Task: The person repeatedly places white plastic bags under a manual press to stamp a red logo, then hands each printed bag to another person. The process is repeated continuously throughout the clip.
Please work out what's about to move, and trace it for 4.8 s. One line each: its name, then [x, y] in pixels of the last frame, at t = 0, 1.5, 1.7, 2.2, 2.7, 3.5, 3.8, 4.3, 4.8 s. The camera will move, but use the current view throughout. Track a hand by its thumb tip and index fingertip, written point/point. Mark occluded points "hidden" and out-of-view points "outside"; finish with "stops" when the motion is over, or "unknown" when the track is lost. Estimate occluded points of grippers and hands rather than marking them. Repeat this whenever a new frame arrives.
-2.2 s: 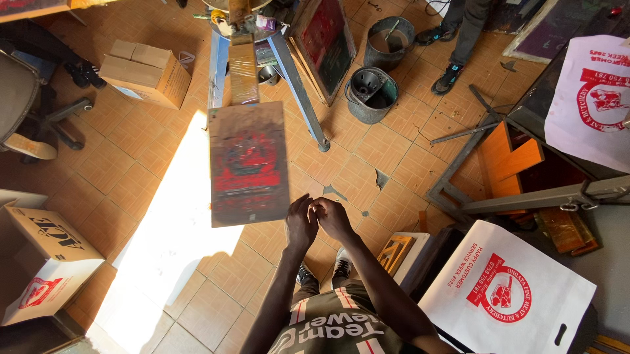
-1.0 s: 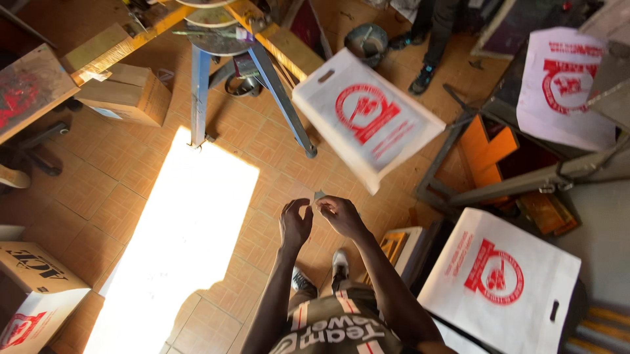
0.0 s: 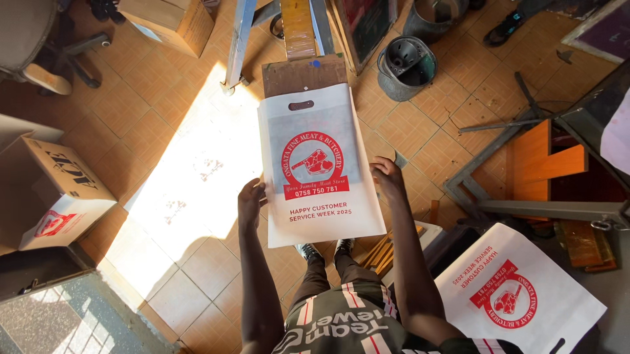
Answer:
white bag with red logo: [319, 165] [310, 223] [303, 217] [273, 252] [160, 299] outside outside outside hidden
left hand: [264, 184]/[258, 180] [280, 209]/[280, 202] [276, 214]/[275, 204] [234, 223]/[241, 220] [143, 310]/[152, 293] outside outside outside [131, 284]/[133, 281]
right hand: [370, 168]/[374, 157] [357, 190]/[363, 184] [355, 203]/[358, 192] [345, 211]/[341, 201] [232, 216]/[225, 209] [58, 348]/[73, 349] [54, 341]/[66, 343] [88, 336]/[90, 331] [187, 234]/[184, 230]

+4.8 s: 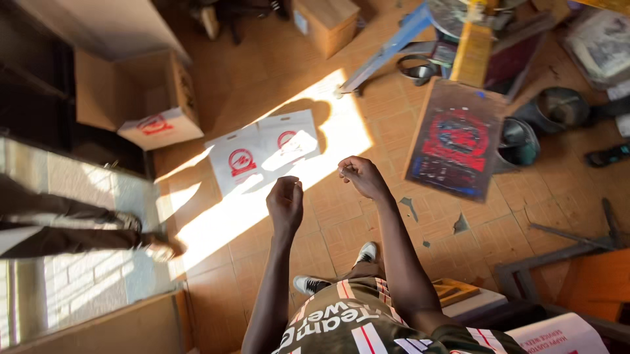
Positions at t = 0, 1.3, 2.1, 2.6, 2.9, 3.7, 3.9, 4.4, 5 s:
white bag with red logo: hidden hidden outside outside outside [550, 148] [534, 157] [512, 179] [500, 178]
ink-stained press platen: [457, 140] [457, 118] outside outside outside hidden hidden hidden hidden
left hand: [298, 183]/[299, 181] [444, 187]/[440, 176] [491, 195]/[489, 187] [502, 198]/[502, 193] [437, 174]/[430, 176] [405, 172]/[395, 170] [412, 170]/[401, 162] [412, 173]/[401, 158] [410, 185]/[402, 173]
right hand: [340, 171]/[337, 167] [433, 190]/[438, 187] [474, 202]/[473, 204] [499, 206]/[495, 207] [541, 198]/[537, 197] [501, 199]/[504, 198] [483, 192]/[485, 187] [484, 199]/[485, 189] [487, 206]/[490, 206]

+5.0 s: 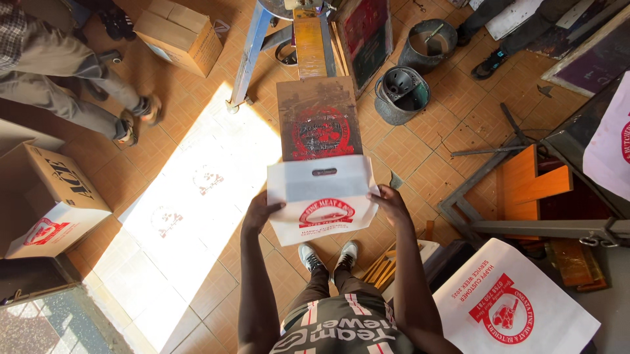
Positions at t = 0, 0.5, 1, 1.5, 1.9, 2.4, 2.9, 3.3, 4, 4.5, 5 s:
white bag with red logo: [322, 200] [316, 229] [284, 269] [157, 350] outside outside outside outside hidden hidden hidden
ink-stained press platen: [319, 120] [319, 120] [319, 120] [319, 120] [319, 120] [319, 120] [319, 120] [319, 120] [319, 120] [319, 120] [280, 139]
left hand: [290, 205]/[282, 193] [277, 239]/[273, 237] [246, 277]/[240, 272] outside outside outside outside outside [201, 259]/[201, 274] [295, 219]/[290, 210] [308, 202]/[307, 192]
right hand: [363, 196]/[367, 193] [357, 241]/[354, 232] [328, 222]/[322, 217] [217, 263]/[223, 268] [104, 350]/[112, 353] outside outside [83, 313]/[84, 308] [271, 213]/[269, 207] [340, 194]/[343, 185] [312, 196]/[312, 189]

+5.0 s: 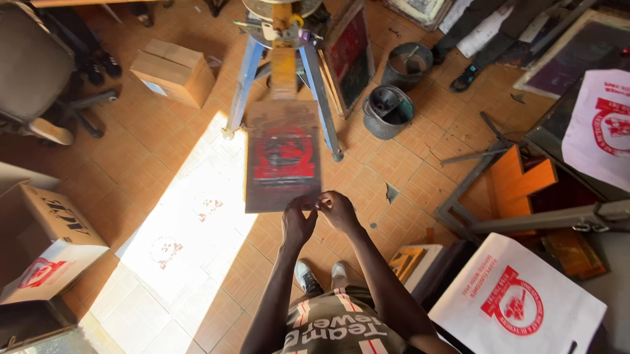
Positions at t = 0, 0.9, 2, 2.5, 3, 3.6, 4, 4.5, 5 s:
white bag with red logo: hidden [458, 88] [346, 163] [349, 185] [349, 209] [341, 202] [335, 224] [307, 241] [217, 313]
ink-stained press platen: [283, 155] [130, 87] hidden hidden hidden hidden hidden hidden hidden
left hand: [315, 210]/[313, 201] [349, 187]/[348, 184] [302, 215]/[292, 200] [309, 219]/[304, 206] [305, 228]/[299, 216] [308, 224]/[301, 216] [297, 240]/[293, 232] [256, 252]/[253, 248] [190, 325]/[190, 324]
right hand: [318, 206]/[317, 200] [350, 194]/[342, 188] [391, 188]/[393, 188] [390, 201]/[392, 200] [381, 200]/[388, 180] [373, 210]/[377, 205] [376, 236]/[388, 233] [346, 220]/[348, 216] [269, 232]/[275, 237]

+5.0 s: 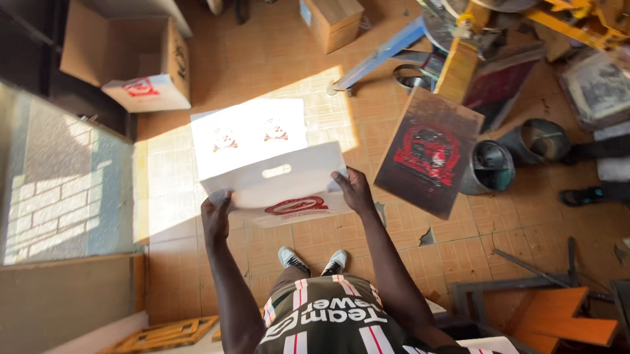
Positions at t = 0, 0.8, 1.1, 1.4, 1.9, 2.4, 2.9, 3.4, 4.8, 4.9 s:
white bag with red logo: [279, 185] [141, 195] [120, 203] [62, 222] outside outside outside outside hidden hidden
left hand: [229, 192]/[228, 191] [145, 224]/[154, 233] [135, 246]/[142, 252] [118, 275]/[120, 278] outside outside [27, 265]/[42, 268] [149, 178]/[152, 175] [389, 171]/[386, 153] [381, 170]/[373, 146]
right hand: [333, 172]/[334, 180] [248, 160]/[257, 169] [221, 156]/[230, 165] [167, 158]/[175, 165] [70, 164]/[80, 170] [33, 153]/[40, 159] [81, 148]/[82, 149] [201, 141]/[204, 145] [440, 192]/[448, 191] [435, 193]/[444, 191]

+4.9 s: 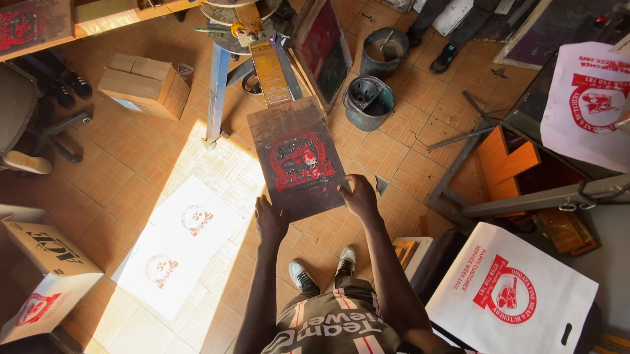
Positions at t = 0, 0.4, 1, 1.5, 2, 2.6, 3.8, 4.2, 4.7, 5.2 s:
white bag with red logo: hidden hidden hidden hidden hidden [431, 57] [302, 183] [302, 199] [308, 222] [313, 244]
ink-stained press platen: [297, 159] [297, 161] [299, 160] [297, 160] [242, 176] [93, 160] hidden hidden hidden hidden
left hand: [286, 211]/[264, 197] [283, 210]/[273, 204] [291, 211]/[269, 201] [288, 216]/[276, 197] [282, 213]/[280, 204] [309, 207]/[307, 199] [270, 235]/[263, 225] [262, 210]/[258, 209] [268, 220]/[258, 215] [285, 229]/[278, 230]
right hand: [339, 189]/[344, 180] [335, 198]/[341, 184] [336, 198]/[348, 180] [330, 194]/[350, 178] [289, 220]/[296, 211] [338, 203]/[338, 201] [352, 198]/[351, 197] [345, 188]/[346, 178] [352, 195]/[352, 191] [349, 221]/[346, 211]

